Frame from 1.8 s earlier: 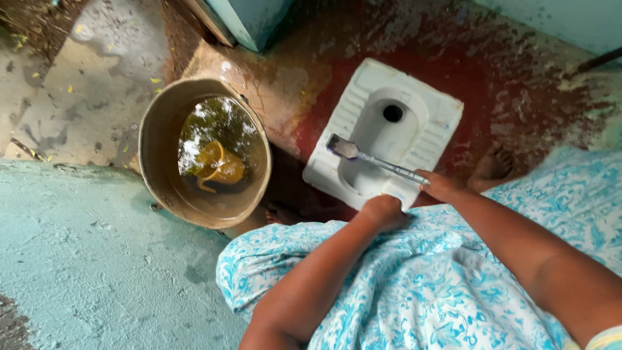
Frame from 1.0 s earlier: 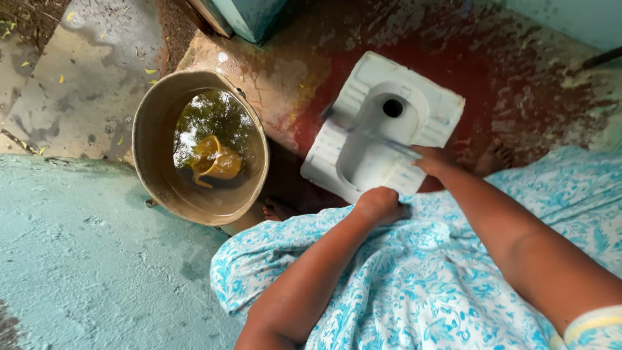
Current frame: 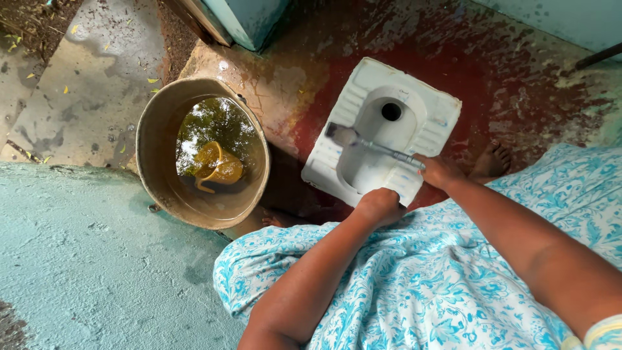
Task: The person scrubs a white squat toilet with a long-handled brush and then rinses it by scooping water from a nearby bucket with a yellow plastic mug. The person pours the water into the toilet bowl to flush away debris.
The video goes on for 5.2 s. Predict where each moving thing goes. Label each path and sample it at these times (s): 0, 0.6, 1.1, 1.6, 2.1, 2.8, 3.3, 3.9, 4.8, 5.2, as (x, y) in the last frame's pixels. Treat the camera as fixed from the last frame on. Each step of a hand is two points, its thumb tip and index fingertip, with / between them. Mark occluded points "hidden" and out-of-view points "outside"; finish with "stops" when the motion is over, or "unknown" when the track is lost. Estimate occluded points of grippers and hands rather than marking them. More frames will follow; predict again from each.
long-handled toilet brush with purple bristles: (377, 148) (390, 116) (386, 132) (379, 159) (380, 135) (366, 141) (387, 105) (495, 120) (457, 149) (420, 168)
left hand: (404, 210)/(393, 210) (405, 210)/(393, 210) (403, 210)/(392, 210) (404, 211)/(393, 209) (408, 218)/(392, 213) (405, 217)/(392, 216) (410, 220)/(390, 216) (412, 219)/(393, 215) (406, 229)/(390, 228) (404, 231)/(389, 229)
right hand: (418, 168)/(415, 153) (413, 159)/(415, 144) (423, 167)/(420, 150) (423, 178)/(416, 161) (407, 163)/(408, 148) (394, 174)/(395, 157) (411, 132)/(415, 117) (544, 133)/(536, 118) (516, 137)/(502, 125) (474, 158)/(460, 147)

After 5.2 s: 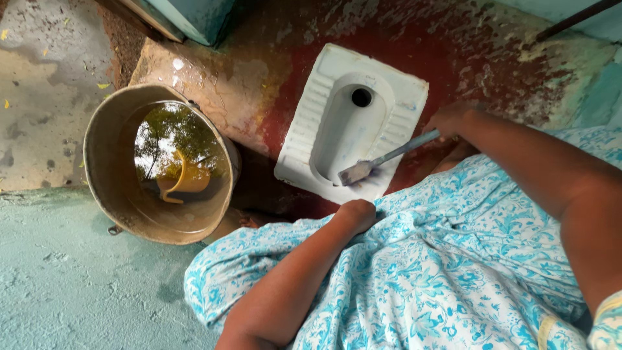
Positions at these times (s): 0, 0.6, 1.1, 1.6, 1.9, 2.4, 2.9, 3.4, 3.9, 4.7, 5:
long-handled toilet brush with purple bristles: (394, 155) (419, 139) (428, 129) (438, 114) (444, 102) (376, 142) (340, 140) (330, 167) (335, 107) (335, 116) (352, 141)
left hand: (382, 219)/(368, 219) (382, 222)/(368, 223) (378, 221)/(368, 222) (381, 221)/(367, 222) (384, 220)/(368, 221) (368, 164)/(371, 178) (341, 166)/(339, 175) (330, 200)/(323, 199) (324, 126)/(322, 130) (321, 137)/(316, 136) (338, 171)/(336, 180)
right hand: (445, 140)/(431, 129) (457, 123)/(449, 111) (460, 121)/(457, 109) (475, 115)/(479, 103) (492, 104)/(502, 97) (380, 164)/(383, 155) (364, 192)/(365, 180) (372, 218)/(374, 214) (343, 184)/(331, 158) (405, 94)/(393, 57) (407, 90)/(392, 55)

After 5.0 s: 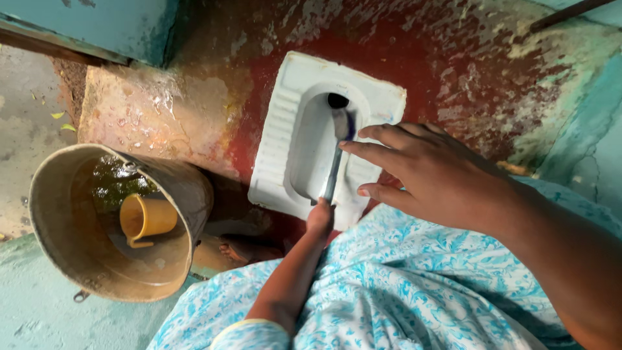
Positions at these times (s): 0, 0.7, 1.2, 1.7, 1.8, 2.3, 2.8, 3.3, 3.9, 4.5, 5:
long-handled toilet brush with purple bristles: (336, 160) (320, 165) (327, 177) (302, 207) (316, 190) (320, 192) (347, 121) (314, 130) (324, 121) (343, 130) (327, 119)
left hand: (324, 198)/(324, 205) (306, 199)/(307, 201) (317, 211)/(316, 214) (291, 234)/(284, 229) (307, 218)/(299, 212) (313, 210)/(315, 196) (343, 147)/(341, 150) (304, 151)/(313, 161) (299, 163)/(306, 173) (324, 152)/(330, 161) (328, 134)/(333, 141)
right hand: (364, 195)/(342, 142) (334, 169)/(317, 134) (330, 180)/(311, 150) (335, 196)/(314, 167) (335, 194)/(316, 166) (334, 197)/(314, 165) (330, 187)/(311, 153) (347, 177)/(331, 138) (339, 186)/(320, 152) (337, 189)/(318, 156) (332, 185)/(315, 151)

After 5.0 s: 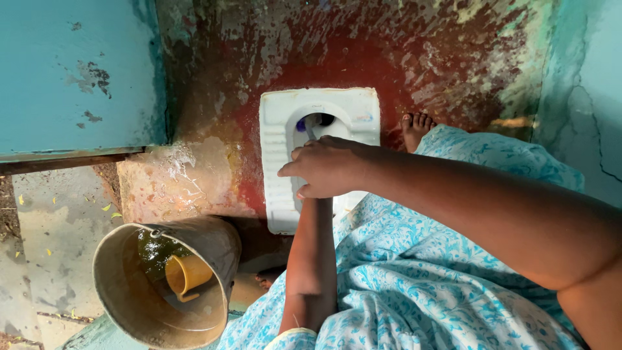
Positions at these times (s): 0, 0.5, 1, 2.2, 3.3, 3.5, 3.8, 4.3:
long-handled toilet brush with purple bristles: (311, 133) (301, 144) (330, 138) (292, 207) (307, 224) (338, 142) (334, 145) (331, 171)
left hand: (317, 146)/(324, 150) (302, 181)/(308, 184) (333, 174)/(324, 170) (287, 237)/(281, 241) (294, 249)/(290, 247) (312, 206)/(309, 204) (310, 225)/(311, 221) (333, 200)/(330, 196)
right hand: (303, 198)/(282, 175) (304, 200)/(283, 174) (305, 207)/(282, 182) (311, 213)/(290, 193) (313, 214)/(292, 198) (309, 213)/(289, 198) (307, 215)/(286, 197) (310, 169)/(294, 137)

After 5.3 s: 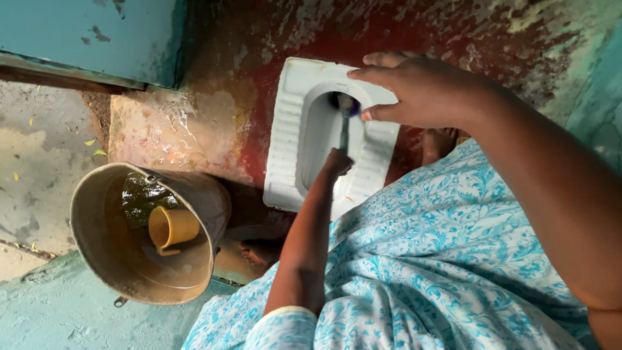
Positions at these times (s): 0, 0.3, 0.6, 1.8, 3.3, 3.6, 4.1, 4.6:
long-handled toilet brush with purple bristles: (344, 131) (320, 155) (314, 134) (316, 171) (350, 98) (332, 176) (342, 100) (328, 104)
left hand: (351, 162)/(344, 155) (308, 201)/(303, 190) (307, 168)/(304, 169) (303, 200)/(309, 208) (352, 173)/(345, 164) (331, 202)/(322, 195) (366, 152)/(359, 146) (341, 134)/(337, 133)
right hand: (368, 117)/(356, 69) (374, 120)/(361, 71) (370, 122)/(357, 74) (341, 156)/(316, 122) (342, 172)/(318, 135) (349, 169)/(326, 131) (340, 169)/(320, 129) (342, 166)/(320, 131)

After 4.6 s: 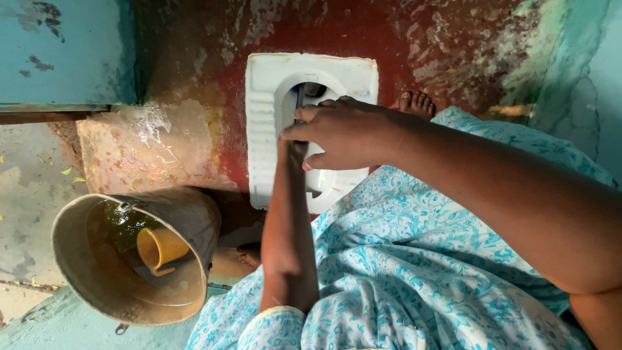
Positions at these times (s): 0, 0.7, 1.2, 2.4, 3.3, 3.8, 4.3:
long-handled toilet brush with purple bristles: (299, 104) (328, 100) (304, 103) (315, 159) (309, 137) (284, 219) (290, 199)
left hand: (317, 132)/(313, 131) (339, 156)/(334, 155) (313, 126)/(312, 128) (331, 187)/(315, 178) (333, 242)/(331, 241) (342, 225)/(339, 226) (336, 220)/(337, 219)
right hand: (311, 171)/(285, 137) (312, 175)/(286, 142) (309, 176)/(283, 143) (319, 161)/(304, 134) (328, 149)/(343, 148) (351, 205)/(318, 205) (346, 195)/(326, 183)

